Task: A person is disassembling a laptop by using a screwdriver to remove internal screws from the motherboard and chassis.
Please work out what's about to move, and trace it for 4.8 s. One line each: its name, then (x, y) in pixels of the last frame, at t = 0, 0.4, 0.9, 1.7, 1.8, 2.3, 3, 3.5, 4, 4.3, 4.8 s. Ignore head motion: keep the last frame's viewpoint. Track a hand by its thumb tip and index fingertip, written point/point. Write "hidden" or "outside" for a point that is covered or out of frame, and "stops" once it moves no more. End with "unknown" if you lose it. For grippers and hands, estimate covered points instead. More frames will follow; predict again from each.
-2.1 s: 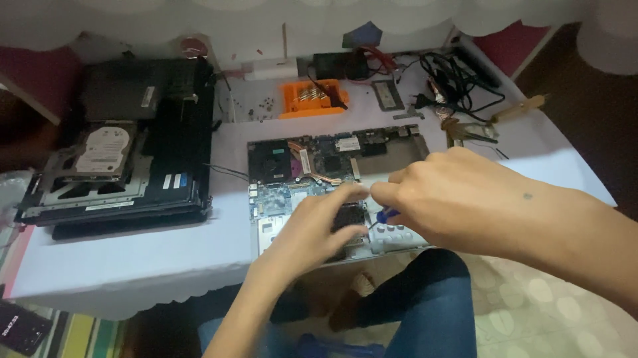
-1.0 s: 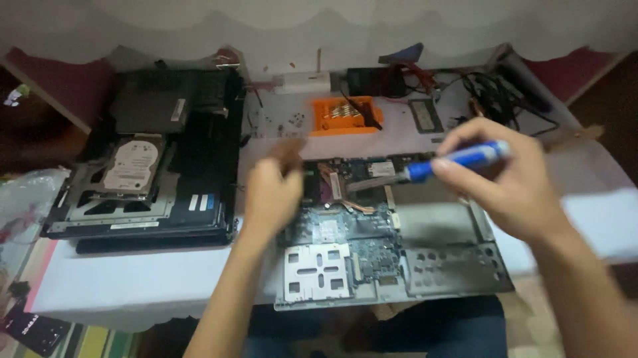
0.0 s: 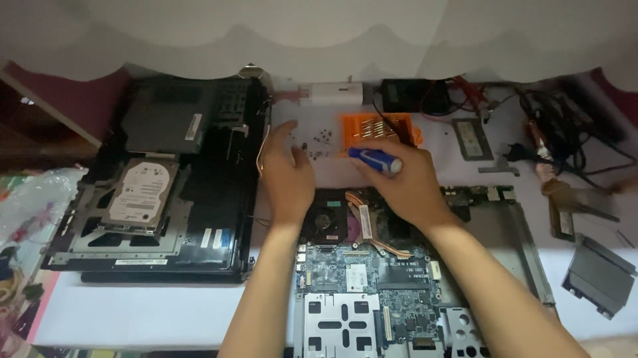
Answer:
blue-handled screwdriver: (365, 156) (367, 154) (401, 135) (416, 130) (416, 130) (437, 128) (528, 264) (515, 271) (508, 273) (501, 281) (516, 251)
tiny metal screw: hidden hidden (329, 135) (344, 137) (344, 138) (360, 145) hidden hidden hidden hidden hidden
left hand: (293, 146)/(293, 121) (298, 143)/(299, 122) (333, 142)/(329, 128) (346, 138)/(340, 128) (344, 136)/(337, 124) (361, 154)/(356, 140) (484, 300)/(490, 297) (477, 309)/(488, 305) (472, 309)/(483, 305) (474, 313)/(476, 305) (486, 284)/(493, 279)
right hand: (353, 160)/(353, 143) (351, 161)/(356, 145) (405, 122)/(398, 133) (423, 111)/(422, 127) (424, 113)/(418, 126) (442, 112)/(439, 132) (487, 272)/(508, 296) (480, 278)/(500, 302) (472, 283)/(501, 307) (464, 295)/(507, 311) (475, 258)/(507, 284)

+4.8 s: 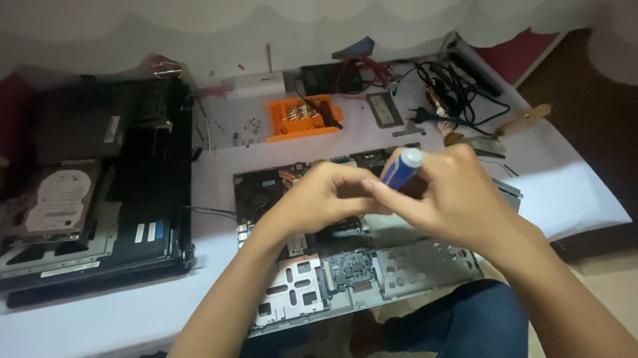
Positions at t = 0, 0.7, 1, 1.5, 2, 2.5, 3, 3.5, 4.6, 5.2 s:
blue-handled screwdriver: (397, 175) (384, 167) (384, 167) (384, 167) (390, 165) (385, 175) (379, 190) (369, 195) (373, 188) (369, 187)
left hand: (384, 209)/(390, 205) (374, 200)/(379, 199) (372, 199)/(379, 198) (371, 203)/(376, 199) (378, 196)/(380, 179) (378, 198)/(382, 156) (376, 203)/(381, 159) (379, 209)/(381, 171) (387, 211)/(384, 179) (380, 204)/(381, 165)
right hand: (368, 187)/(397, 205) (361, 181)/(390, 194) (359, 180)/(389, 195) (359, 182)/(387, 191) (358, 189)/(382, 155) (380, 193)/(393, 183) (356, 169)/(382, 166) (362, 188)/(372, 180) (389, 198)/(361, 186) (392, 187)/(376, 198)

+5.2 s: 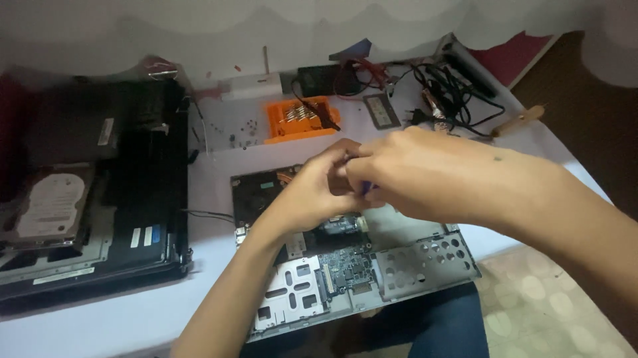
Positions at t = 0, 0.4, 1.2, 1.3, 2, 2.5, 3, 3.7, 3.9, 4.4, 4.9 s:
blue-handled screwdriver: (367, 186) (369, 175) (375, 180) (375, 183) (377, 144) (282, 127) (268, 134) (299, 117) (303, 113) (307, 107) (333, 99)
tiny metal screw: hidden hidden hidden hidden hidden hidden (234, 122) (244, 117) (244, 111) (240, 103) (267, 109)
left hand: (379, 203)/(379, 164) (367, 195)/(373, 178) (366, 195)/(374, 176) (368, 196)/(384, 170) (296, 134)/(287, 94) (202, 129)/(193, 109) (202, 124)/(197, 109) (239, 118)/(242, 109) (240, 107)/(238, 98) (231, 105)/(233, 95) (264, 110)/(262, 101)
right hand: (391, 186)/(375, 197) (366, 181)/(368, 182) (361, 201)/(371, 172) (377, 206)/(367, 181) (376, 152)/(377, 149) (276, 137)/(272, 120) (274, 143)/(266, 124) (303, 118)/(297, 112) (314, 114)/(305, 109) (318, 107)/(310, 102) (347, 94)/(346, 92)

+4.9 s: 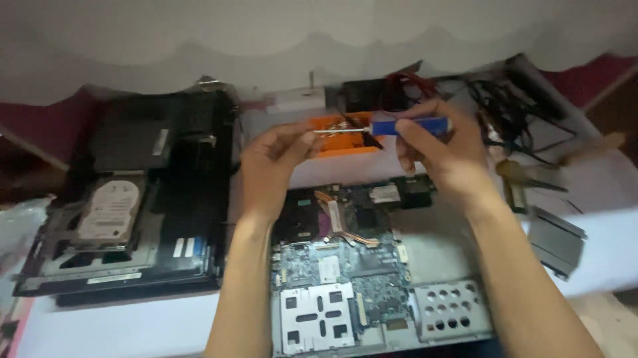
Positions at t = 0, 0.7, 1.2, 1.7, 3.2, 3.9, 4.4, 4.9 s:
blue-handled screwdriver: (385, 127) (479, 245) (455, 258) (455, 257) (453, 278) (450, 276) (458, 283) (451, 275)
left hand: (312, 135)/(311, 125) (454, 293)/(458, 273) (432, 287)/(439, 281) (434, 285)/(437, 281) (477, 309)/(476, 231) (474, 303)/(468, 256) (485, 313)/(480, 273) (472, 315)/(474, 271)
right hand: (401, 123)/(399, 120) (457, 249)/(473, 258) (441, 265)/(453, 265) (438, 264)/(452, 266) (490, 283)/(445, 267) (455, 275)/(462, 253) (526, 287)/(455, 269) (462, 303)/(450, 270)

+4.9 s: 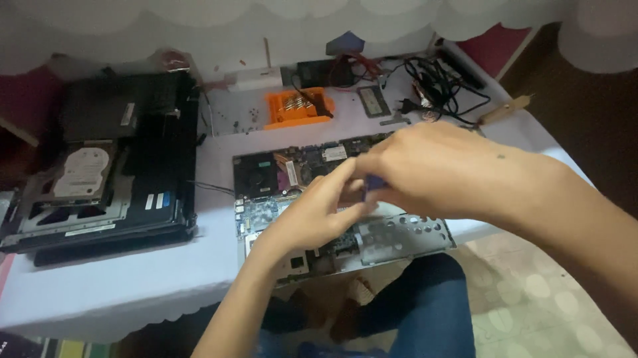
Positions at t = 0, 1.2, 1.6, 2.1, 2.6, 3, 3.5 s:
blue-handled screwdriver: (371, 184) (382, 146) (290, 88) (283, 86) (274, 93) (284, 86) (288, 82)
tiny metal screw: hidden hidden hidden (237, 111) (237, 111) (240, 104) (245, 95)
left hand: (378, 200)/(385, 176) (303, 172)/(307, 162) (211, 101)/(208, 81) (205, 104)/(197, 88) (209, 108)/(206, 89) (228, 104)/(230, 91) (243, 105)/(245, 96)
right hand: (378, 202)/(371, 183) (374, 159)/(377, 149) (288, 86)/(283, 82) (278, 81)/(287, 105) (265, 82)/(281, 115) (281, 77)/(284, 102) (289, 67)/(287, 87)

